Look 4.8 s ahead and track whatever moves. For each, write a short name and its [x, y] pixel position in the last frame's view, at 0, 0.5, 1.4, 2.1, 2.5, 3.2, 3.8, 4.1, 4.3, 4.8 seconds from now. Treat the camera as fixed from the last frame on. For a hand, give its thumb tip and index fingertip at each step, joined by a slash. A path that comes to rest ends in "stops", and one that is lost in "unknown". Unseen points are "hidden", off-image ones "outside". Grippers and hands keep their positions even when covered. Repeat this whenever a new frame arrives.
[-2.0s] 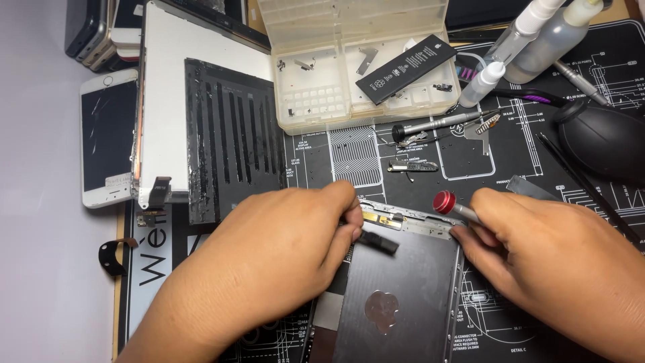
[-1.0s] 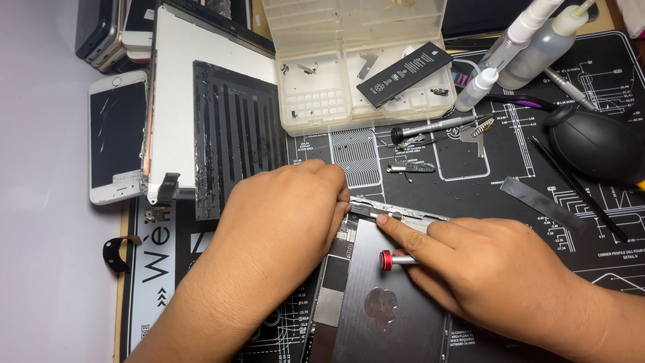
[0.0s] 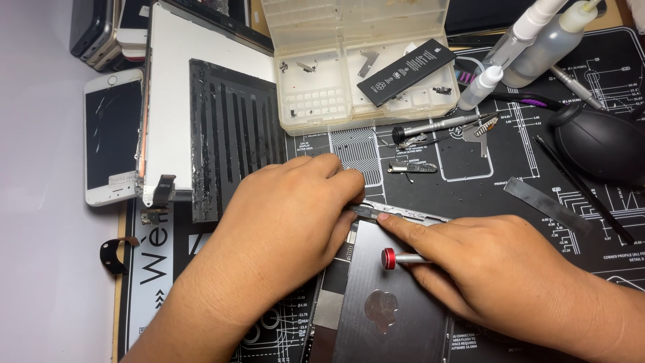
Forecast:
silver precision screwdriver with red cap: [411, 258] [424, 249] [440, 227] [430, 230] [430, 230] [425, 229] [468, 213] [468, 216] [468, 215] [467, 210]
small black flat phone component: [369, 213] [373, 213] [374, 211] [372, 209] [376, 212] [378, 214] [400, 221] [405, 223] stops
left hand: [350, 214]/[340, 204] [357, 209]/[339, 209] [356, 207]/[337, 209] [353, 204]/[339, 211] [343, 208]/[343, 213] [341, 220]/[345, 217] [364, 220]/[350, 232] [368, 217]/[357, 230] [373, 211]/[360, 231] [380, 222]/[368, 227]
right hand: [414, 269]/[383, 221] [419, 261]/[390, 214] [421, 235]/[415, 225] [416, 243]/[409, 232] [414, 244]/[407, 231] [408, 250]/[403, 223] [428, 224]/[415, 207] [423, 231]/[418, 230] [426, 227]/[429, 236] [431, 223]/[427, 235]

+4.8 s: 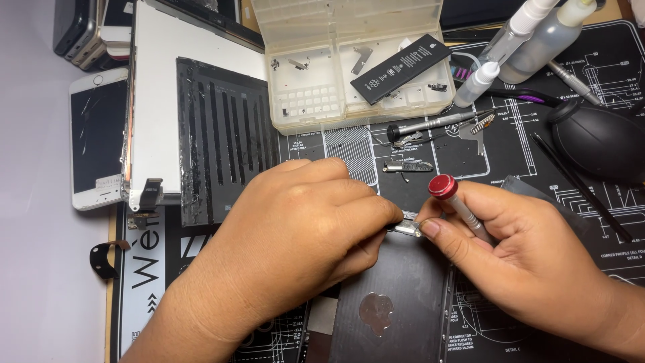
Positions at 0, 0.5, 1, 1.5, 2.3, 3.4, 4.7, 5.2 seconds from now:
silver precision screwdriver with red cap: [465, 212] [466, 207] [462, 212] [459, 213] [472, 211] [465, 214] [483, 210] [488, 208]
small black flat phone component: [403, 228] [402, 223] [409, 227] [409, 231] [406, 225] [409, 245] [429, 241] [418, 230]
left hand: [375, 225]/[363, 231] [379, 216]/[362, 224] [384, 214]/[367, 233] [385, 243]/[367, 242] [381, 233]/[391, 221] [381, 250]/[376, 251] [407, 237]/[406, 233] [394, 230]/[395, 231]
right hand: [427, 225]/[424, 237] [422, 227]/[415, 229] [428, 229]/[426, 238] [425, 233]/[432, 245] [434, 220]/[422, 227] [425, 257]/[426, 253] [442, 239]/[442, 246] [435, 237]/[431, 236]

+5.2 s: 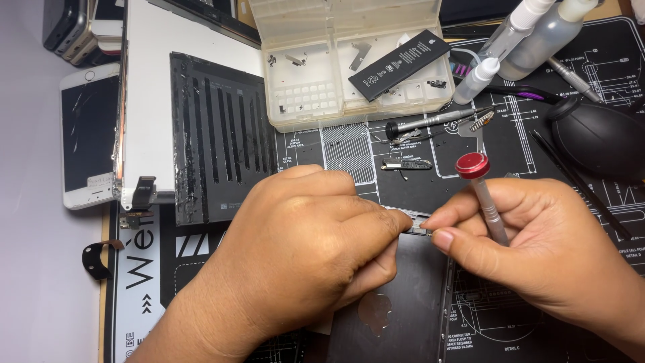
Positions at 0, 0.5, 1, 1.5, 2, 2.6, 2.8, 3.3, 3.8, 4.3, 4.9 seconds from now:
silver precision screwdriver with red cap: [488, 207] [495, 206] [491, 207] [542, 129] [533, 135] [475, 180] [444, 202] [426, 219] [418, 228] [394, 252] [392, 248]
small black flat phone component: [417, 229] [431, 237] [434, 235] [405, 197] [379, 198] [373, 217] [371, 216] [371, 213] [362, 211] [354, 209] [355, 208]
left hand: [393, 229]/[394, 230] [415, 228]/[411, 225] [406, 221]/[412, 227] [375, 194]/[384, 196] [347, 206]/[330, 223] [350, 223]/[336, 231] [344, 226]/[333, 227] [337, 219]/[327, 225] [353, 217]/[331, 200] [324, 203]/[343, 194] [328, 204]/[341, 200]
right hand: [434, 236]/[430, 234] [443, 241]/[443, 238] [450, 227]/[444, 232] [505, 144]/[501, 150] [529, 153]/[526, 153] [461, 191]/[468, 187] [434, 217]/[442, 206] [421, 232]/[423, 219] [417, 240]/[409, 218] [408, 260]/[374, 224] [405, 260]/[374, 219]

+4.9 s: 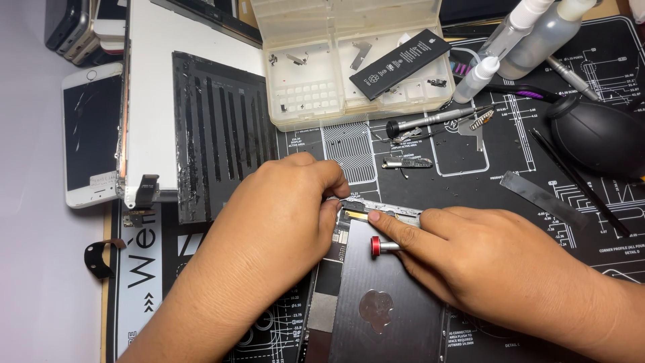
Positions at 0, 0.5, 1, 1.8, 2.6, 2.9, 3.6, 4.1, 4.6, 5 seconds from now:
small black flat phone component: [355, 206] [363, 210] [365, 210] [372, 213] [371, 214] [359, 209] stops
left hand: [328, 202]/[341, 198] [347, 204]/[339, 206] [351, 209]/[337, 207] [360, 210]/[343, 208] [330, 221]/[337, 216] [334, 209]/[320, 221] [318, 211]/[317, 217] [338, 206]/[324, 211] stops

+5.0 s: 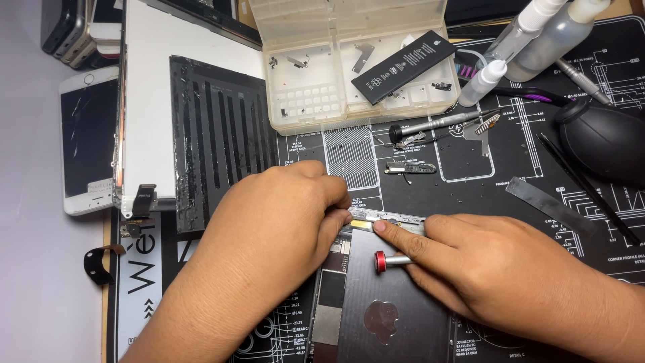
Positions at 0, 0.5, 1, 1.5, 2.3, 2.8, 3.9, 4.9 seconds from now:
silver precision screwdriver with red cap: [400, 260] [400, 261] [397, 261] [401, 266] [402, 263] [457, 235] [535, 202] [480, 163]
small black flat phone component: [363, 216] [363, 215] [362, 214] [372, 218] [385, 220] [388, 222] [367, 215] [367, 215]
left hand: [343, 212]/[329, 217] [348, 212]/[330, 212] [345, 212]/[326, 220] [359, 216]/[335, 218] [346, 214]/[350, 216] [377, 216]/[352, 215] [349, 199]/[330, 215] [294, 192]/[278, 212]
right hand: [412, 268]/[379, 227] [412, 267]/[381, 228] [412, 271]/[381, 226] [417, 271]/[379, 229] [416, 268]/[383, 232] [449, 242]/[426, 219] [492, 209]/[533, 148] [467, 168]/[512, 129]

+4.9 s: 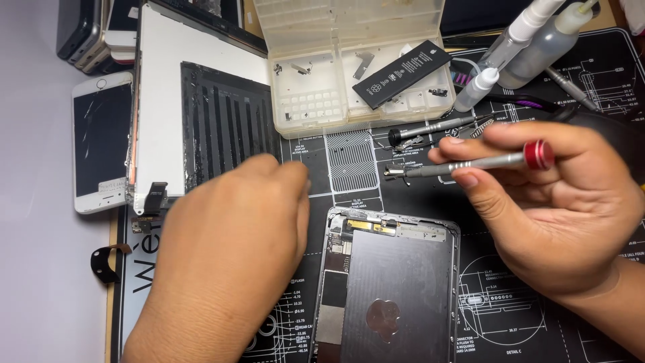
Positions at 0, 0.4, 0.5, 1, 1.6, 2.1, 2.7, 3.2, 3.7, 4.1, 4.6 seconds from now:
silver precision screwdriver with red cap: [474, 164] [463, 169] [458, 167] [448, 167] [435, 166] [451, 159] [535, 139] [547, 139] [498, 154] [490, 157] [513, 147]
left hand: [296, 193]/[281, 213] [286, 178]/[275, 202] [286, 177]/[273, 205] [273, 164]/[261, 188] [282, 160]/[265, 186] [284, 155]/[270, 182] [344, 207]/[327, 212] [352, 224]/[339, 224] [349, 217]/[330, 221] [349, 217]/[329, 221] [305, 116]/[321, 108]
right hand: [462, 170]/[503, 132] [455, 180]/[481, 166] [457, 174]/[475, 163] [448, 178]/[470, 164] [436, 177]/[449, 164] [457, 165]/[473, 152] [535, 131]/[617, 71] [563, 120]/[620, 60] [497, 132]/[534, 86] [489, 134]/[521, 90] [520, 133]/[567, 82]

